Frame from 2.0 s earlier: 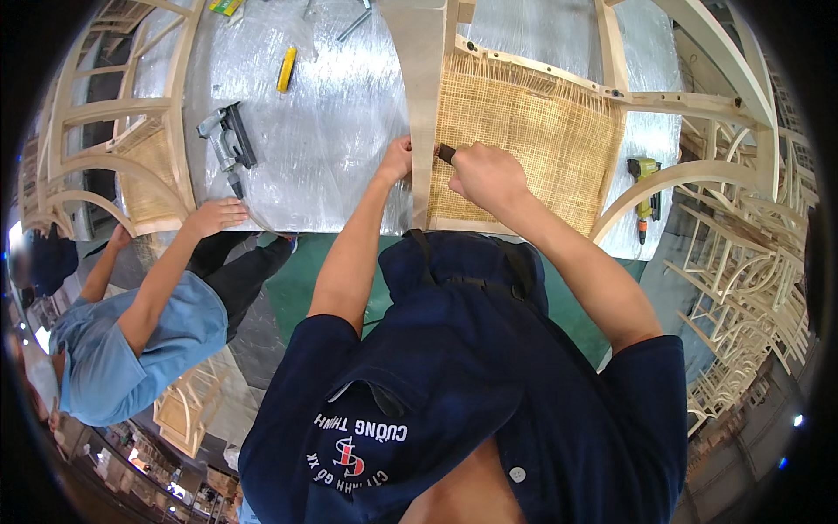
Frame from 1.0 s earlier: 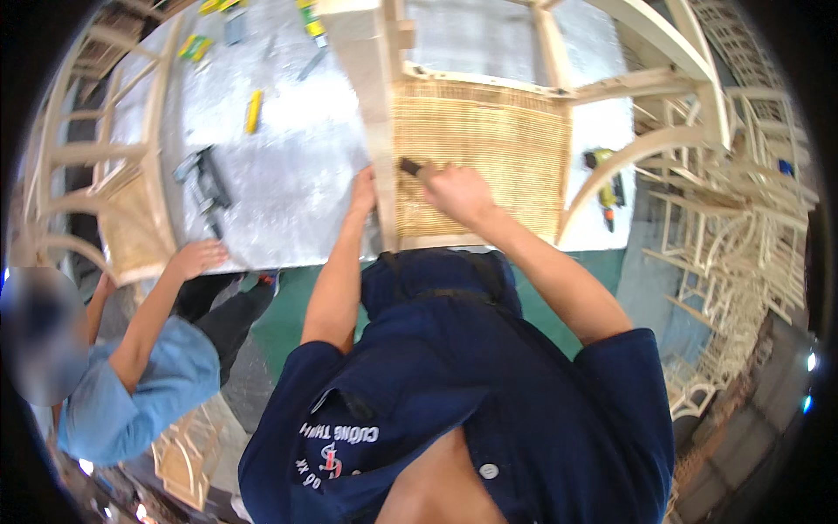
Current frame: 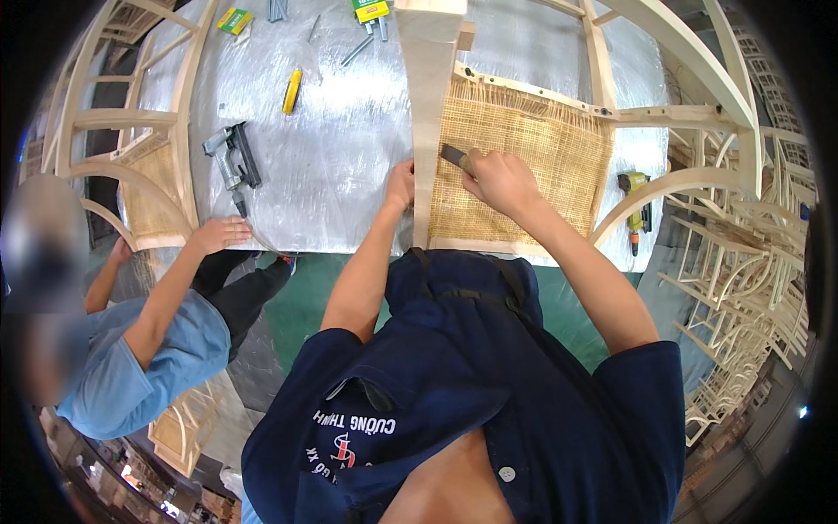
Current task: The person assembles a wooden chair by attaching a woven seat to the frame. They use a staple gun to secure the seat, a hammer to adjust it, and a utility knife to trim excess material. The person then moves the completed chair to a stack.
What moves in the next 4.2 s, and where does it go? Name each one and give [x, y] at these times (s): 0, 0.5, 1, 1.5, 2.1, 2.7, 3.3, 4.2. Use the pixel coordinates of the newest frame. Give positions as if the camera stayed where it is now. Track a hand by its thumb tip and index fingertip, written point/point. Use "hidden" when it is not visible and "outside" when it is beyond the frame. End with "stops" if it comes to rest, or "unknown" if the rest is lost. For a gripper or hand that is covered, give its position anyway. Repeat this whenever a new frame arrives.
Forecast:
wooden-handled putty knife: [462, 160] [455, 155] [457, 183] [504, 209] [553, 240] [650, 240] [611, 216] [611, 216]
yellow-green pneumatic staple gun: [636, 203] [636, 203] [636, 203] [636, 203] [636, 203] [636, 203] [637, 199] [638, 263]
left hand: [432, 167]/[430, 162] [428, 158]/[428, 161] [428, 153]/[431, 157] [429, 155]/[431, 162] [441, 259]/[450, 254] [530, 209]/[531, 184] [516, 249]/[503, 231] [417, 214]/[397, 208]
right hand: [470, 172]/[477, 165] [463, 167]/[471, 166] [467, 193]/[475, 190] [451, 193]/[454, 191] [555, 257]/[566, 239] [645, 248]/[643, 244] [613, 200]/[623, 195] [628, 252]/[637, 242]

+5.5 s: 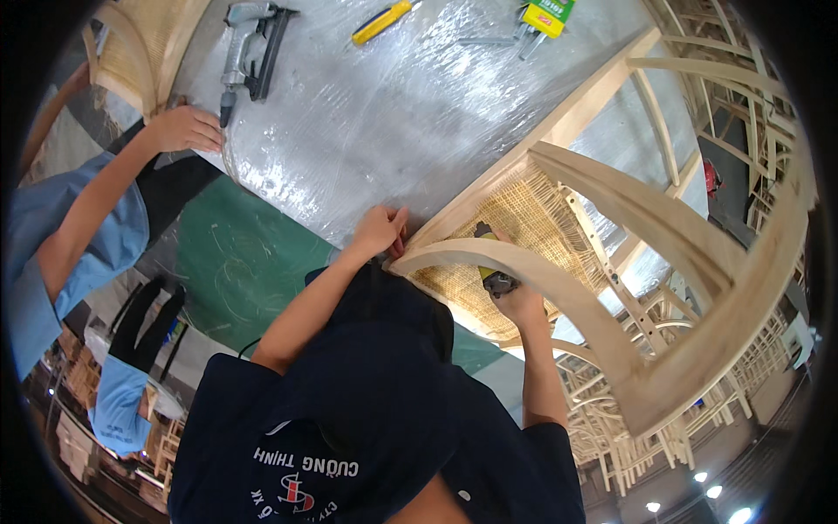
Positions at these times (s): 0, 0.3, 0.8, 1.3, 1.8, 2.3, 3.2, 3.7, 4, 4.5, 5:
yellow-green pneumatic staple gun: [495, 266] [492, 249] [485, 253] [479, 268] [466, 287] [470, 360] [592, 325] [591, 315] [584, 317] [585, 330] hidden
left hand: [407, 208]/[401, 236] [407, 210]/[402, 238] [408, 212]/[403, 239] [410, 211]/[404, 239] [408, 209]/[402, 236] [403, 191]/[398, 215] [346, 298]/[351, 300] [368, 291]/[375, 288] [358, 275]/[362, 271] [377, 297]/[379, 296] [382, 296]/[382, 294]
right hand: [488, 275]/[498, 234] [485, 265]/[497, 221] [479, 266]/[486, 223] [473, 281]/[474, 234] [467, 296]/[466, 256] [459, 361]/[468, 350] [585, 313]/[611, 309] [592, 294]/[609, 293] [589, 288]/[601, 284] [583, 308]/[594, 296] [613, 326]/[616, 304]

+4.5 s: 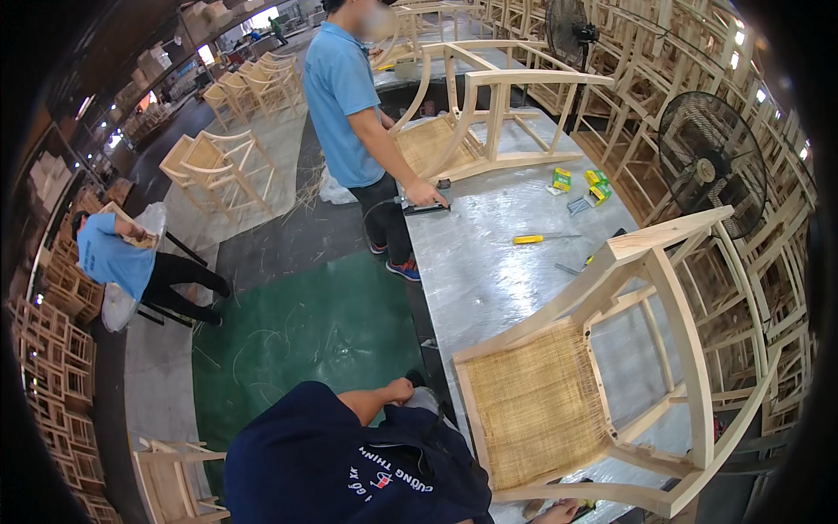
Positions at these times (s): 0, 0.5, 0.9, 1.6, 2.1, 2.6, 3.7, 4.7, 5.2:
left hand: [420, 391]/[419, 395] [426, 388]/[424, 392] [396, 381]/[397, 385] [364, 376]/[368, 383] [384, 395]/[382, 396] [396, 395]/[396, 400] [394, 394]/[394, 400] [381, 381]/[382, 387] [363, 374]/[362, 381]
right hand: [578, 490]/[588, 493] [611, 476]/[614, 472] [613, 472]/[617, 472] [619, 499]/[618, 490] [615, 497]/[612, 489] stops

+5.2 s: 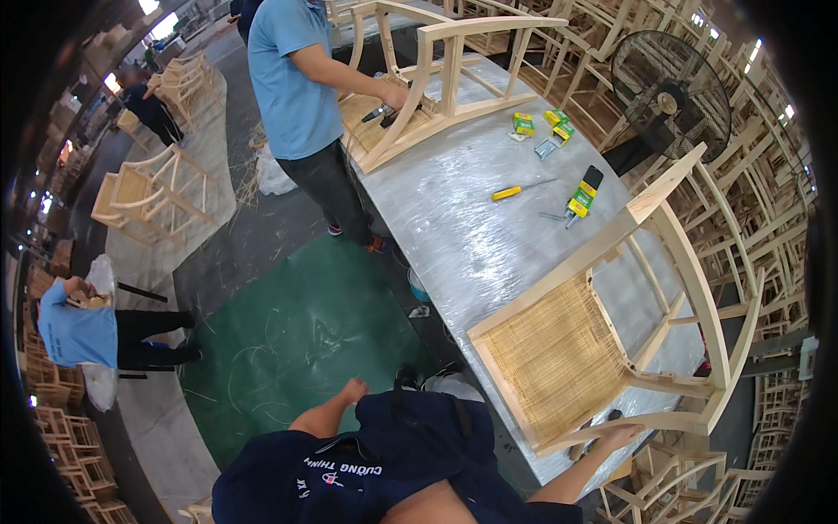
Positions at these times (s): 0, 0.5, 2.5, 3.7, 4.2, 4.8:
wooden chair with woven cane panel: [609, 325] [609, 325] [530, 438] [390, 399] [389, 481] outside
left hand: [375, 377]/[377, 385] [487, 280]/[487, 283] [450, 412]/[448, 391] [361, 502]/[345, 491] outside outside
right hand: [647, 426]/[642, 420] [648, 434]/[639, 418] [629, 479]/[607, 487] [468, 298]/[448, 321] [333, 449]/[342, 455] outside

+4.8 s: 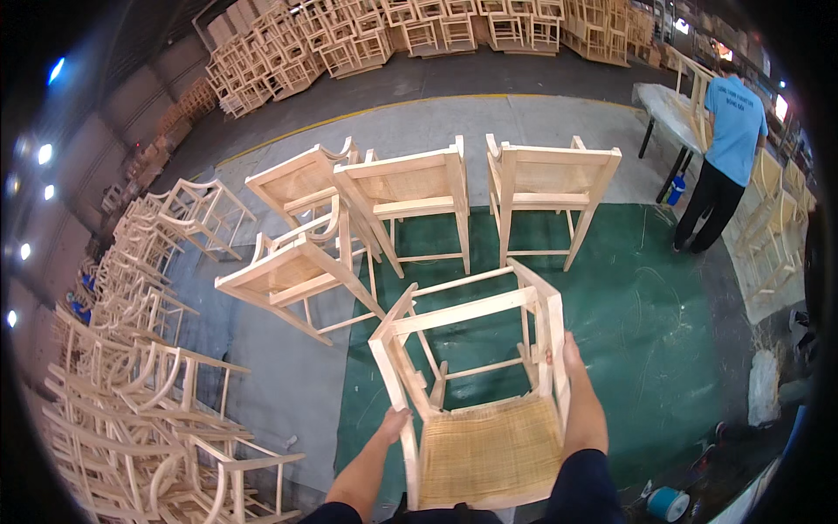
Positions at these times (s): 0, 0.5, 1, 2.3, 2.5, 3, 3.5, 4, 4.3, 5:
wooden chair with woven cane panel: [478, 393] [498, 370] [491, 306] [464, 271] [495, 276] stops
left hand: [411, 402]/[412, 400] [429, 436]/[408, 418] [412, 363]/[419, 355] [410, 259]/[415, 254] [448, 282]/[448, 274] [552, 376]/[550, 383] [587, 395]/[588, 395] [629, 334]/[629, 339] [622, 287]/[624, 292] [621, 173]/[621, 159]
right hand: [567, 323]/[545, 336] [573, 398]/[579, 408] [571, 352]/[583, 340] [485, 523]/outside [507, 505]/[498, 507] [630, 452]/[626, 447] [551, 480]/[545, 484] [601, 458]/[595, 457] [630, 409]/[625, 410] [652, 350]/[647, 356]

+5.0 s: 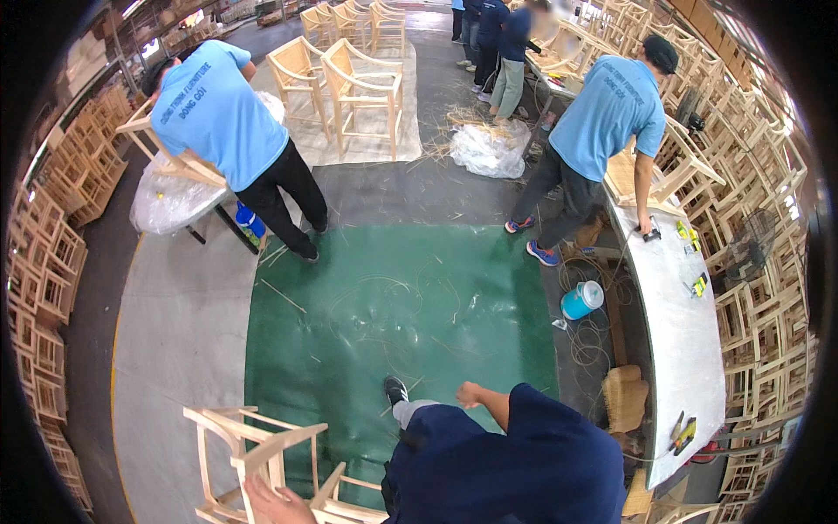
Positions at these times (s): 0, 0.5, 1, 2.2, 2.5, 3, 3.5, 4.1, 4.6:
wooden chair with woven cane panel: [255, 461] [247, 459] [248, 455] [252, 468] [252, 468] [234, 437] [209, 411] [221, 383] [235, 378]
left hand: [280, 489]/[258, 479] [272, 489]/[258, 485] [259, 479]/[241, 471] [251, 517]/[259, 522] [252, 523]/[255, 523] [216, 490]/[222, 495] [191, 463]/[187, 458] [219, 384]/[193, 369] [265, 407]/[244, 393]
right hand: [451, 400]/[456, 405] [382, 351]/[382, 354] [384, 383]/[388, 385] [271, 476]/[249, 465] [281, 483]/[259, 474] [273, 471]/[258, 457] [225, 429]/[217, 411] [213, 318]/[201, 305] [287, 328]/[279, 313]

